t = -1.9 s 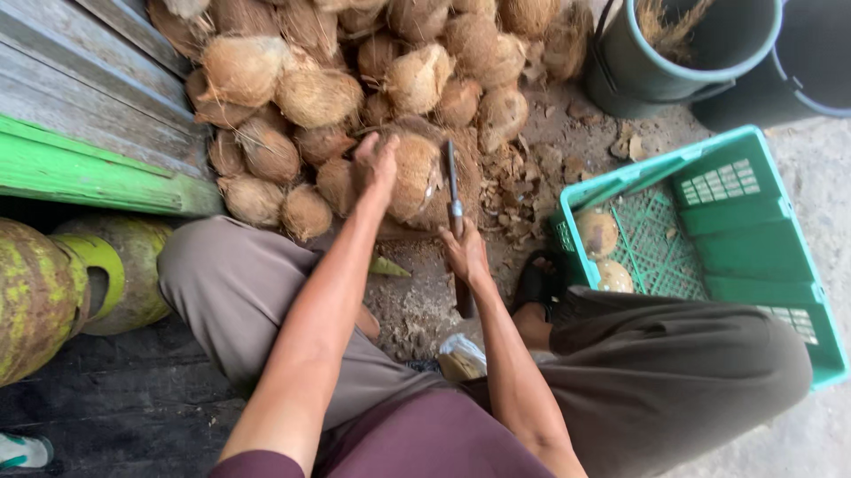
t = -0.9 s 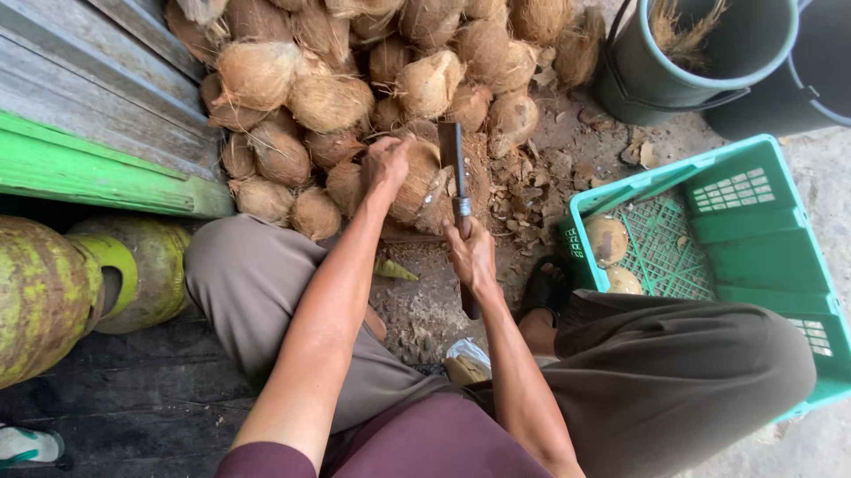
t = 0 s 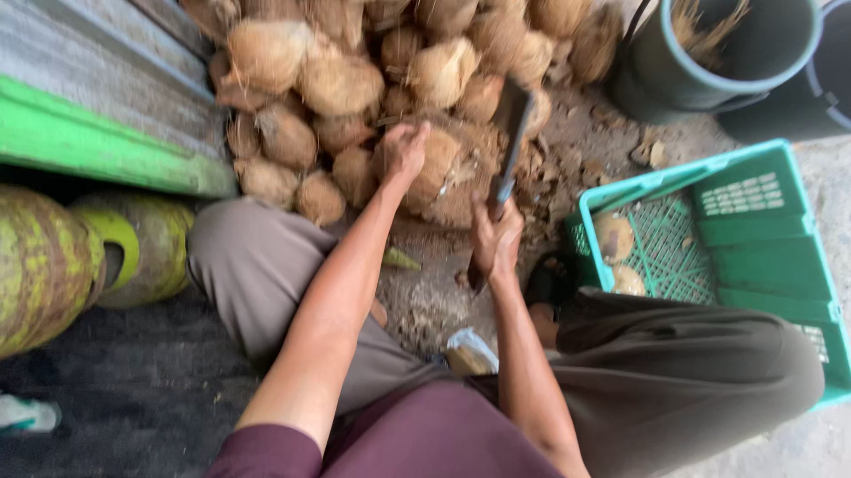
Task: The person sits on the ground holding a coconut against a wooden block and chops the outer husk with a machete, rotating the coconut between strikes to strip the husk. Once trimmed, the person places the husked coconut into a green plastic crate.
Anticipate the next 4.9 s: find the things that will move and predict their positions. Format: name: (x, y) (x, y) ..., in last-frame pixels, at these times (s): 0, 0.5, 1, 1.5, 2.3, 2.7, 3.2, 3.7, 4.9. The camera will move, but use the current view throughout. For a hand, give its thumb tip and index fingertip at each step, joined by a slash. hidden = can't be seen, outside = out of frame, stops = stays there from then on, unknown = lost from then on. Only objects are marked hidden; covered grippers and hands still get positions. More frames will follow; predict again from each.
partly husked coconut: (427, 165) (422, 176) (417, 176) (407, 181) (419, 171) stops
machete with wooden handle: (500, 189) (514, 199) (471, 212) (471, 211) (474, 215) (470, 214) (490, 199) (485, 211) (485, 210)
left hand: (429, 122)/(421, 136) (423, 134)/(419, 150) (424, 135)/(419, 148) (410, 141)/(371, 145) (429, 134)/(404, 130) (423, 135)/(398, 136) (426, 138)/(410, 144) (427, 135)/(404, 135) (429, 143)/(399, 141)
right hand: (474, 204)/(481, 221) (477, 208)/(482, 229) (456, 230)/(460, 243) (453, 224)/(461, 240) (455, 223)/(459, 237) (451, 226)/(456, 240) (463, 219)/(470, 235) stops

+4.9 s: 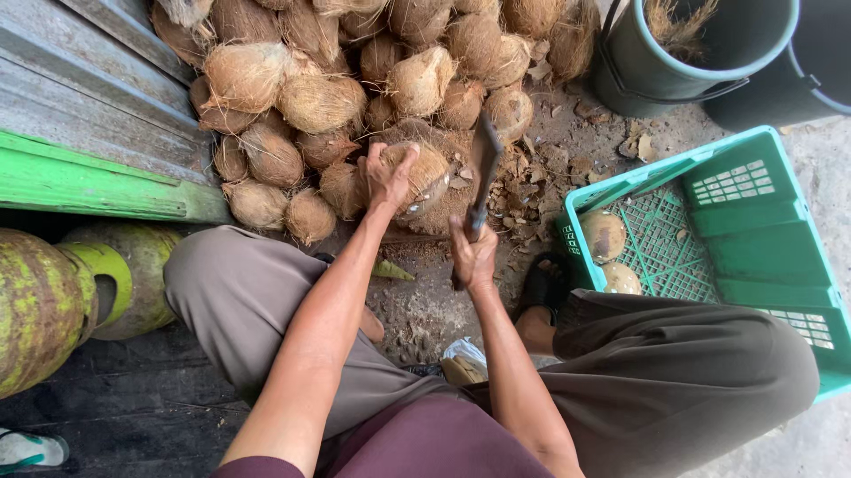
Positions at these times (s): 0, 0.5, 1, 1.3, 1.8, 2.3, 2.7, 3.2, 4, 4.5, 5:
partly husked coconut: (414, 177) (391, 183) (423, 173) (422, 175) (422, 174) (420, 175) (424, 180) (423, 176) (419, 174) stops
machete with wooden handle: (477, 210) (444, 232) (515, 190) (484, 207) (494, 196) (486, 197) (490, 206) (484, 214) (499, 215) (464, 222) (469, 219)
left hand: (417, 146)/(388, 145) (378, 149)/(370, 158) (423, 139)/(392, 139) (420, 143)/(392, 139) (422, 146)/(394, 143) (422, 144)/(395, 141) (426, 143)/(394, 137) (424, 149)/(387, 140) (418, 142)/(398, 135) (427, 133)/(398, 134) (420, 133)/(403, 141)
right hand: (452, 216)/(458, 237) (429, 246)/(441, 259) (487, 208)/(493, 233) (463, 221)/(475, 242) (465, 220)/(467, 233) (465, 216)/(469, 236) (466, 228)/(470, 245) (463, 230)/(472, 234) (474, 219)/(474, 237) (446, 232)/(450, 250) (448, 229)/(452, 241)

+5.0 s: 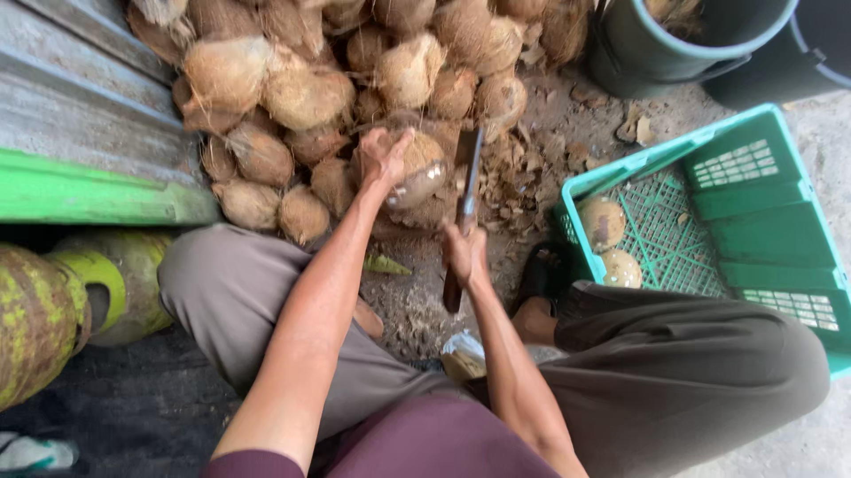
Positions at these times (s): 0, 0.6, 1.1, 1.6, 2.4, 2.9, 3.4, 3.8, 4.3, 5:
machete with wooden handle: (465, 211) (514, 188) (467, 206) (467, 215) (458, 218) (507, 179) (517, 189) (505, 190) (454, 214) (472, 205)
left hand: (413, 125)/(397, 133) (395, 129)/(387, 141) (406, 131)/(385, 134) (405, 134)/(386, 137) (412, 125)/(390, 126) (418, 132)/(396, 127) (405, 128)/(387, 131) (402, 134)/(393, 151) (396, 130)/(385, 153) (397, 132)/(382, 158)
right hand: (445, 222)/(449, 234) (469, 208)/(469, 233) (445, 221)/(446, 232) (450, 228)/(456, 241) (437, 234)/(448, 249) (481, 209)/(487, 212) (478, 204)/(476, 228) (470, 207)/(467, 227) (439, 236)/(444, 247) (453, 208)/(460, 224)

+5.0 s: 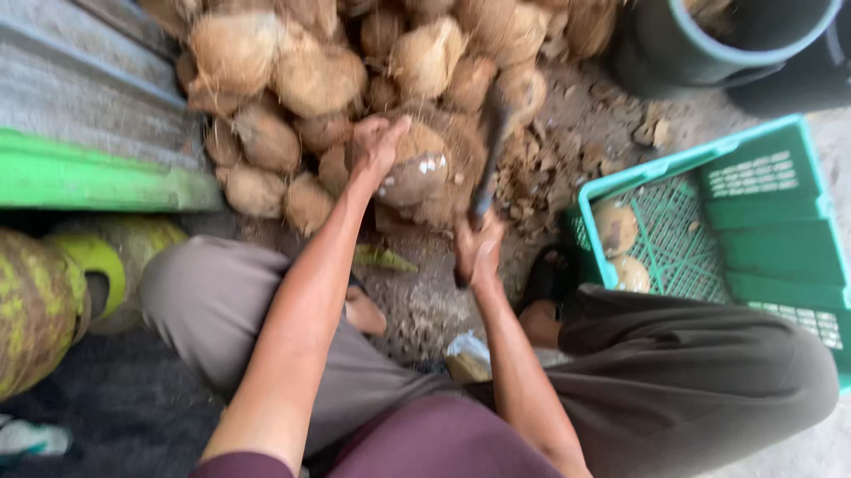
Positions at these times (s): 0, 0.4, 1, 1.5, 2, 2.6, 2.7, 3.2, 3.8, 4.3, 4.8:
machete with wooden handle: (481, 199) (477, 202) (458, 212) (506, 193) (506, 194) (467, 195) (478, 191) (481, 199) (490, 195) (509, 181) (479, 204)
left hand: (407, 118)/(390, 145) (407, 117)/(391, 145) (383, 137)/(376, 128) (414, 119)/(407, 129) (406, 133)/(393, 144) (403, 125)/(388, 137) (407, 118)/(383, 127) (405, 121)/(383, 132) (416, 119)/(401, 142) (412, 121)/(393, 130) (408, 126)/(395, 146)
right hand: (462, 201)/(468, 217) (459, 209)/(462, 223) (437, 232)/(444, 244) (477, 209)/(486, 239) (475, 212)/(480, 237) (451, 218)/(471, 238) (457, 215)/(468, 233) (459, 215)/(467, 232) (465, 214)/(477, 234) (470, 200)/(477, 228) (456, 210)/(463, 235)

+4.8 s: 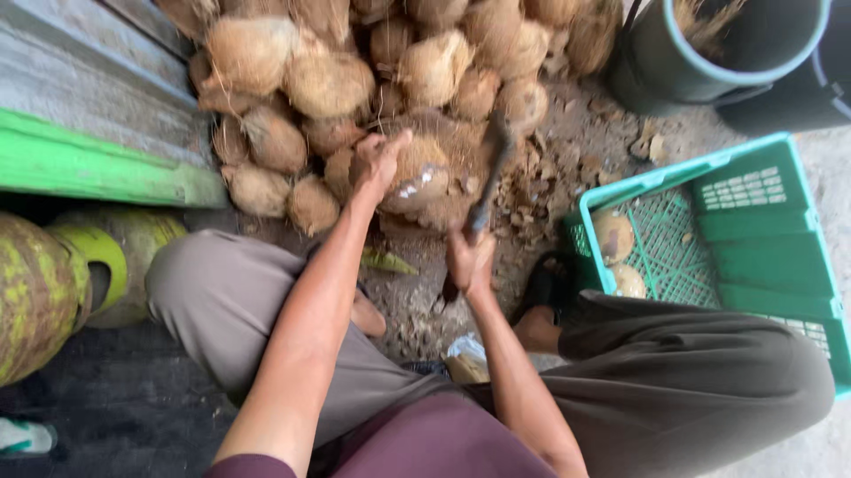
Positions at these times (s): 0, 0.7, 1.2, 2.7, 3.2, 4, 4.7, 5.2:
machete with wooden handle: (479, 212) (473, 222) (537, 182) (492, 197) (499, 201) (503, 203) (461, 229) (453, 205)
left hand: (411, 136)/(397, 155) (428, 134)/(404, 128) (425, 124)/(399, 124) (423, 123)/(406, 145) (423, 128)/(405, 147) (430, 125)/(407, 129) (417, 124)/(398, 146) (380, 137)/(382, 157)
right hand: (456, 218)/(462, 243) (450, 240)/(463, 255) (505, 209)/(505, 208) (465, 215)/(472, 237) (466, 217)/(471, 235) (468, 218)/(470, 239) (444, 234)/(452, 251) (451, 224)/(458, 239)

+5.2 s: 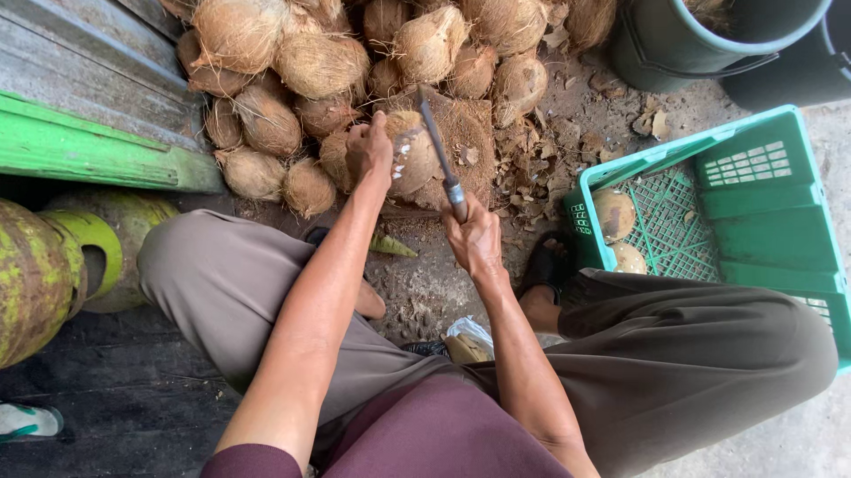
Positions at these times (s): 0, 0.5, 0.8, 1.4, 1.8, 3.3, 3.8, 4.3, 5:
partly husked coconut: (404, 153) (410, 153) (411, 155) (409, 153) (414, 151) (407, 156) (405, 160) (424, 148) (422, 148)
machete with wooden handle: (452, 187) (468, 188) (470, 185) (483, 189) (525, 176) (455, 210) (457, 208) (485, 193) (499, 179)
left hand: (376, 118)/(379, 139) (378, 117)/(380, 140) (386, 121)/(382, 137) (402, 111)/(397, 122) (411, 111)/(401, 121) (408, 108)/(394, 125) (401, 130)/(378, 135) (422, 112)/(401, 116) (419, 113)/(399, 121)
right hand: (450, 206)/(457, 222) (453, 207)/(459, 214) (453, 203)/(461, 221) (456, 203)/(461, 223) (481, 194)/(480, 217) (435, 220)/(443, 233) (436, 227)/(444, 236) (467, 204)/(468, 219) (472, 198)/(476, 219)

